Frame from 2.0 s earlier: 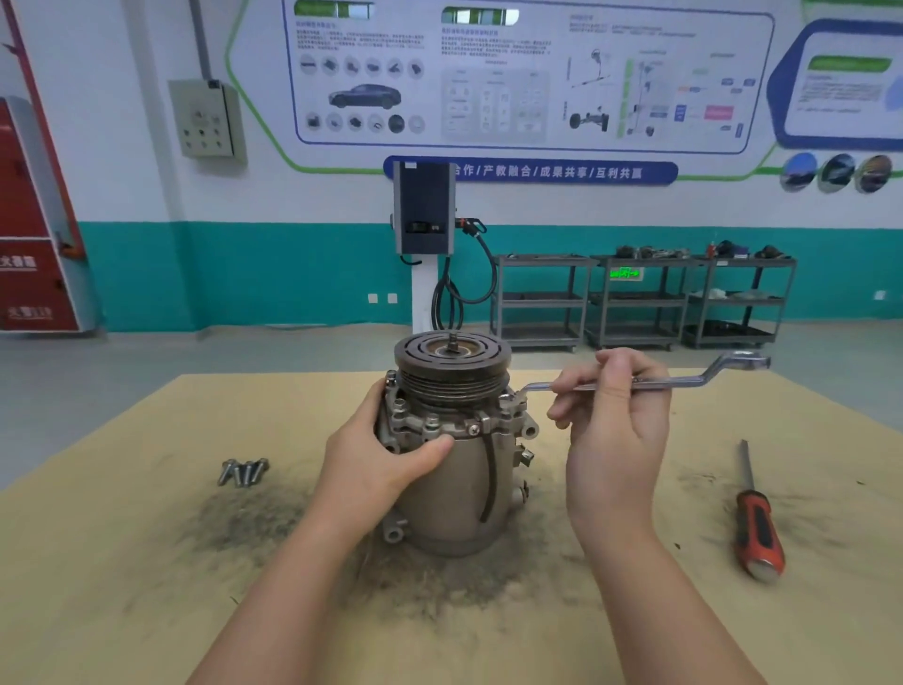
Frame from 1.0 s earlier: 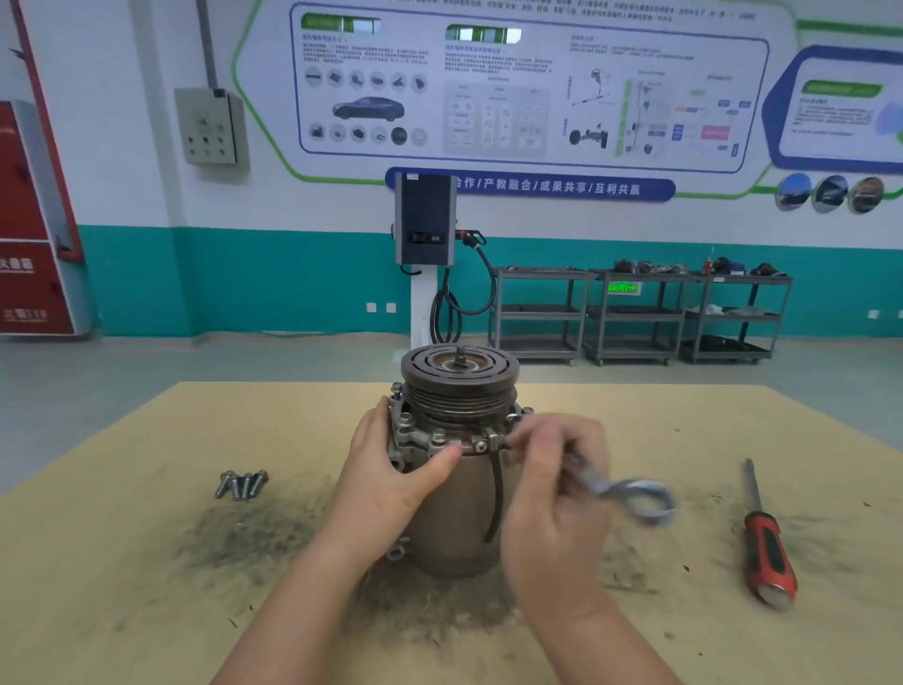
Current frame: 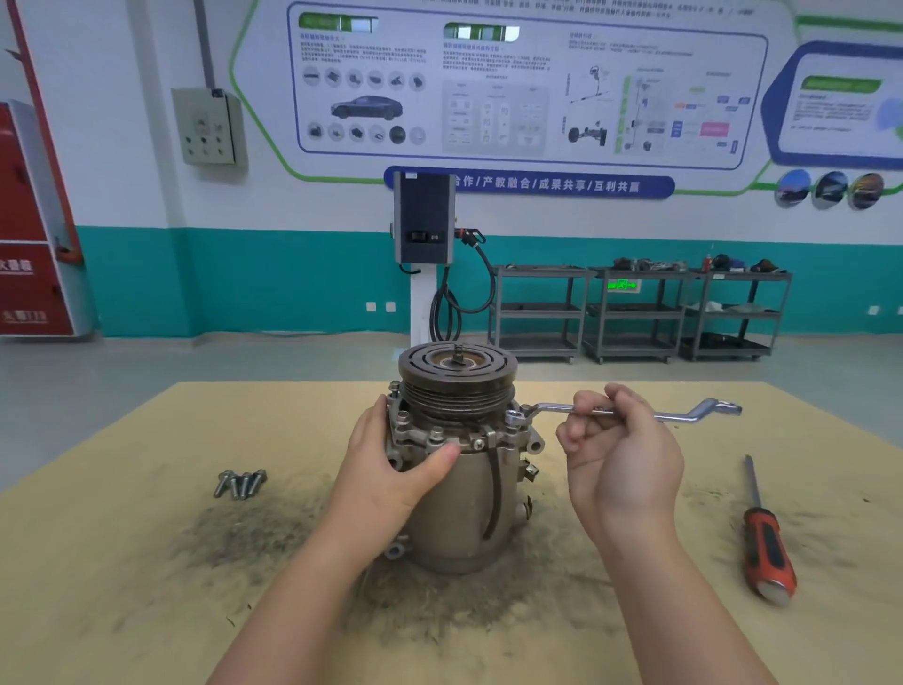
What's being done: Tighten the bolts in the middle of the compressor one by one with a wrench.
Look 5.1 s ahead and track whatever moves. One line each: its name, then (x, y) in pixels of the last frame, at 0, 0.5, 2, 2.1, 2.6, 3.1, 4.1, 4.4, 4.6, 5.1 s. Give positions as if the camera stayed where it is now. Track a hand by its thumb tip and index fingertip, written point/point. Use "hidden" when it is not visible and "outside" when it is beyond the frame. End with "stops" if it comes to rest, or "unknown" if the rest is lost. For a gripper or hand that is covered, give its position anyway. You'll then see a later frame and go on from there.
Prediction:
silver offset ring wrench: (621, 414) (490, 466) (603, 429) (649, 416) (617, 410) (486, 478) (630, 411) (630, 410) (635, 432) (574, 435)
right hand: (615, 401)/(610, 389) (468, 433)/(473, 434) (566, 397)/(543, 384) (635, 392)/(621, 380) (615, 393)/(610, 385) (461, 439)/(452, 396) (606, 404)/(617, 380) (604, 401)/(620, 381) (614, 402)/(626, 397) (536, 411)/(519, 399)

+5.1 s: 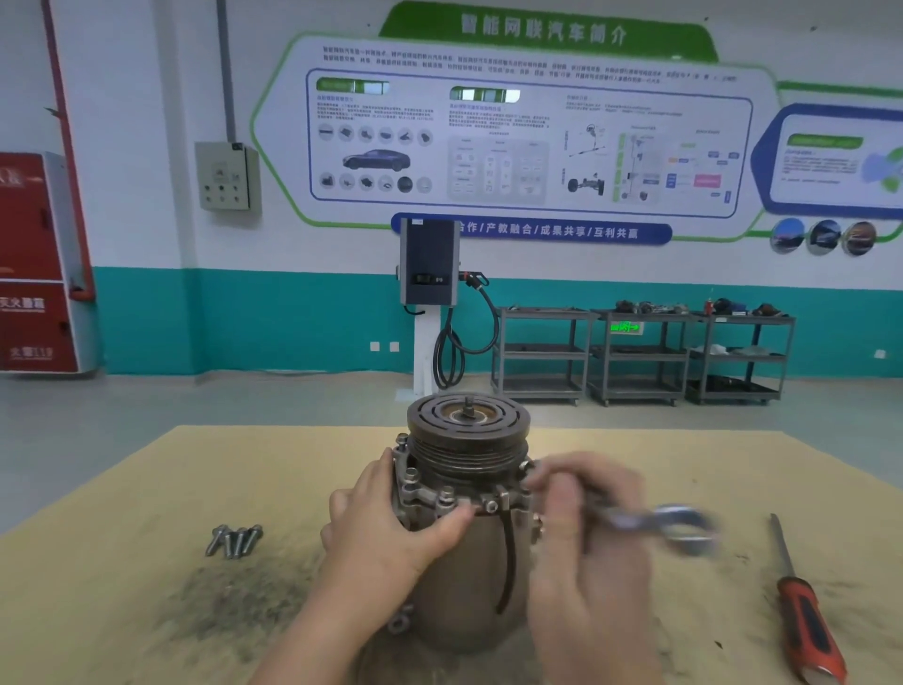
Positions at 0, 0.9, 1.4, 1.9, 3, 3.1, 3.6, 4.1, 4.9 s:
silver offset ring wrench: (600, 506) (641, 513) (679, 489) (664, 480) (658, 513) (599, 537) (668, 473) (664, 503) (651, 471)
right hand: (557, 477)/(539, 464) (600, 477)/(622, 469) (639, 449)/(635, 435) (648, 451)/(641, 450) (633, 471)/(612, 468) (553, 489)/(536, 498) (653, 442)/(629, 442) (635, 464)/(610, 460) (621, 455)/(633, 440)

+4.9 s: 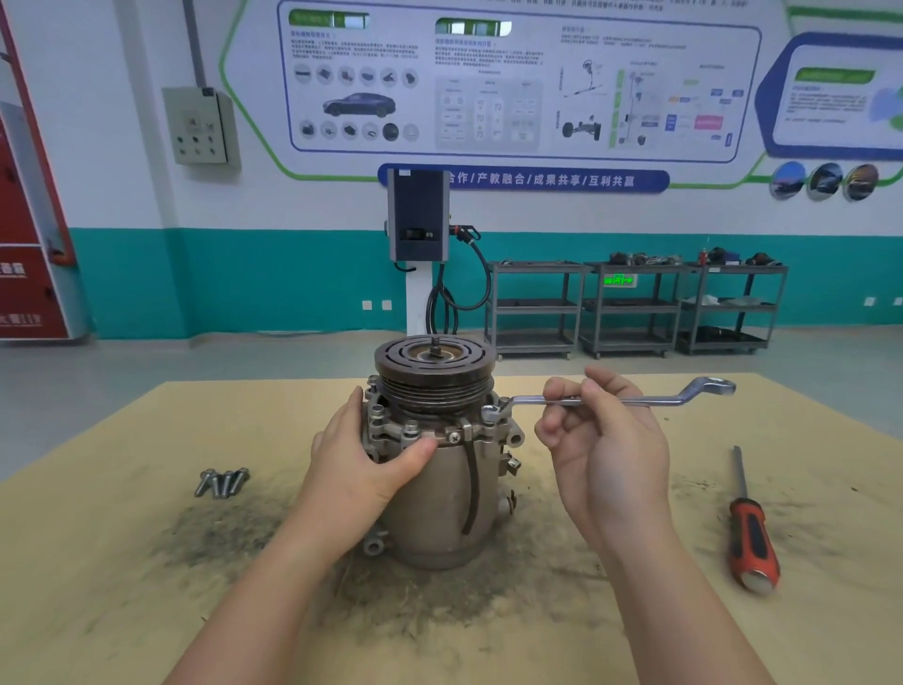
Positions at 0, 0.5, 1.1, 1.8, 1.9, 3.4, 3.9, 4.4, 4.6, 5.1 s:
silver offset ring wrench: (607, 401) (514, 469) (618, 398) (571, 442) (515, 458) (630, 428) (631, 412) (631, 392) (618, 382) (611, 393)
metal compressor with pulley: (437, 453) (429, 454) (430, 453) (433, 454) (430, 455) (466, 461) (462, 461) (457, 461) (451, 464) (447, 464)
left hand: (437, 436)/(399, 388) (443, 437)/(338, 368) (443, 438)/(384, 366) (440, 438)/(379, 376) (446, 437)/(382, 378) (481, 463)/(385, 366) unknown
right hand: (580, 388)/(590, 372) (477, 416)/(475, 414) (590, 376)/(613, 351) (535, 414)/(528, 402) (484, 423)/(472, 414) (643, 391)/(622, 397) unknown

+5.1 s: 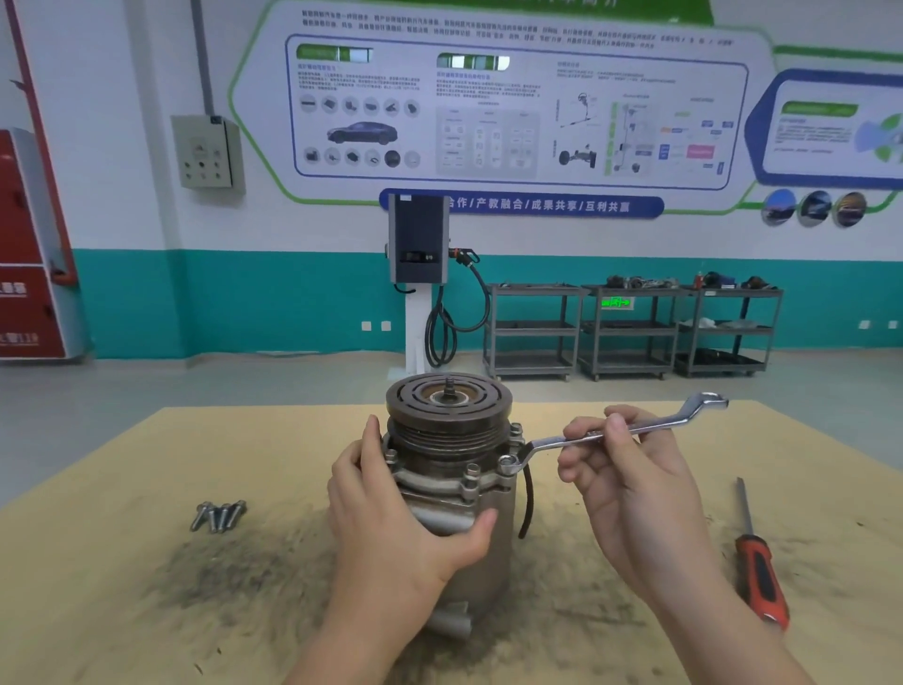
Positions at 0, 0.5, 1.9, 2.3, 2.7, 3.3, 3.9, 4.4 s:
silver offset ring wrench: (614, 432) (455, 555) (599, 448) (620, 505) (462, 557) (619, 445) (526, 559) (647, 461)
left hand: (492, 515)/(369, 410) (454, 507)/(366, 405) (490, 487)/(360, 409) (486, 485)/(359, 409) (472, 492)/(361, 408) (480, 481)/(360, 410) (481, 491)/(366, 415) (487, 484)/(373, 412)
right hand: (613, 416)/(607, 418) (441, 524)/(446, 503) (594, 430)/(588, 427) (583, 468)/(555, 468) (446, 529)/(459, 498) (597, 436)/(600, 423) (480, 508)/(489, 514) (602, 427)/(593, 415)

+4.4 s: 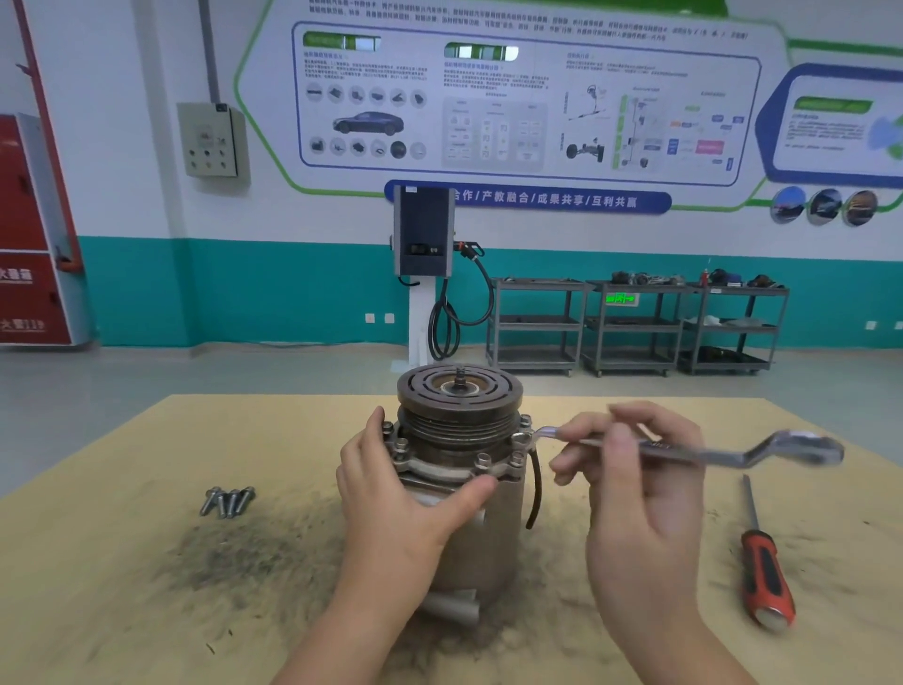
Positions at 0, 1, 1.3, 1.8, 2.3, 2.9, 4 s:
silver offset ring wrench: (663, 452) (640, 483) (567, 539) (670, 453) (623, 438) (624, 445) (636, 451)
left hand: (499, 474)/(384, 401) (367, 426)/(371, 423) (387, 434)/(390, 428) (383, 427)/(384, 422) (386, 427)/(383, 425) (385, 426)/(378, 425) (379, 411)/(375, 419)
right hand: (618, 418)/(609, 406) (619, 456)/(624, 450) (510, 489)/(541, 485) (620, 434)/(636, 409) (603, 434)/(609, 413) (609, 431)/(610, 429) (599, 438)/(599, 412)

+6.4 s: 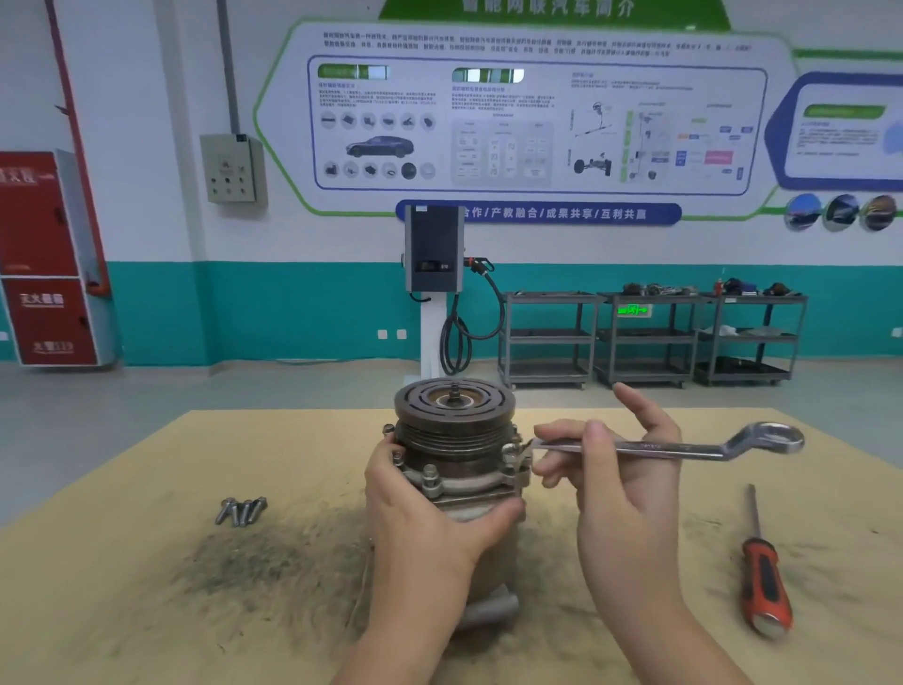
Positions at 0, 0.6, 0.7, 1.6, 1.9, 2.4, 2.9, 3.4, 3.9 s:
silver offset ring wrench: (642, 449) (589, 422) (597, 430) (610, 443) (630, 429) (631, 459) (614, 455) (611, 434) (464, 544)
left hand: (515, 510)/(409, 428) (462, 494)/(397, 396) (464, 494)/(399, 394) (458, 486)/(393, 399) (453, 481)/(380, 396) (455, 481)/(386, 393) (453, 481)/(390, 404) (452, 479)/(390, 401) (388, 440)/(385, 421)
right hand: (601, 413)/(615, 384) (567, 411)/(588, 386) (594, 414)/(603, 404) (567, 413)/(558, 386) (615, 419)/(622, 398) (609, 430)/(591, 427) (562, 426)/(574, 407) (601, 427)/(601, 410) (447, 507)/(449, 479)

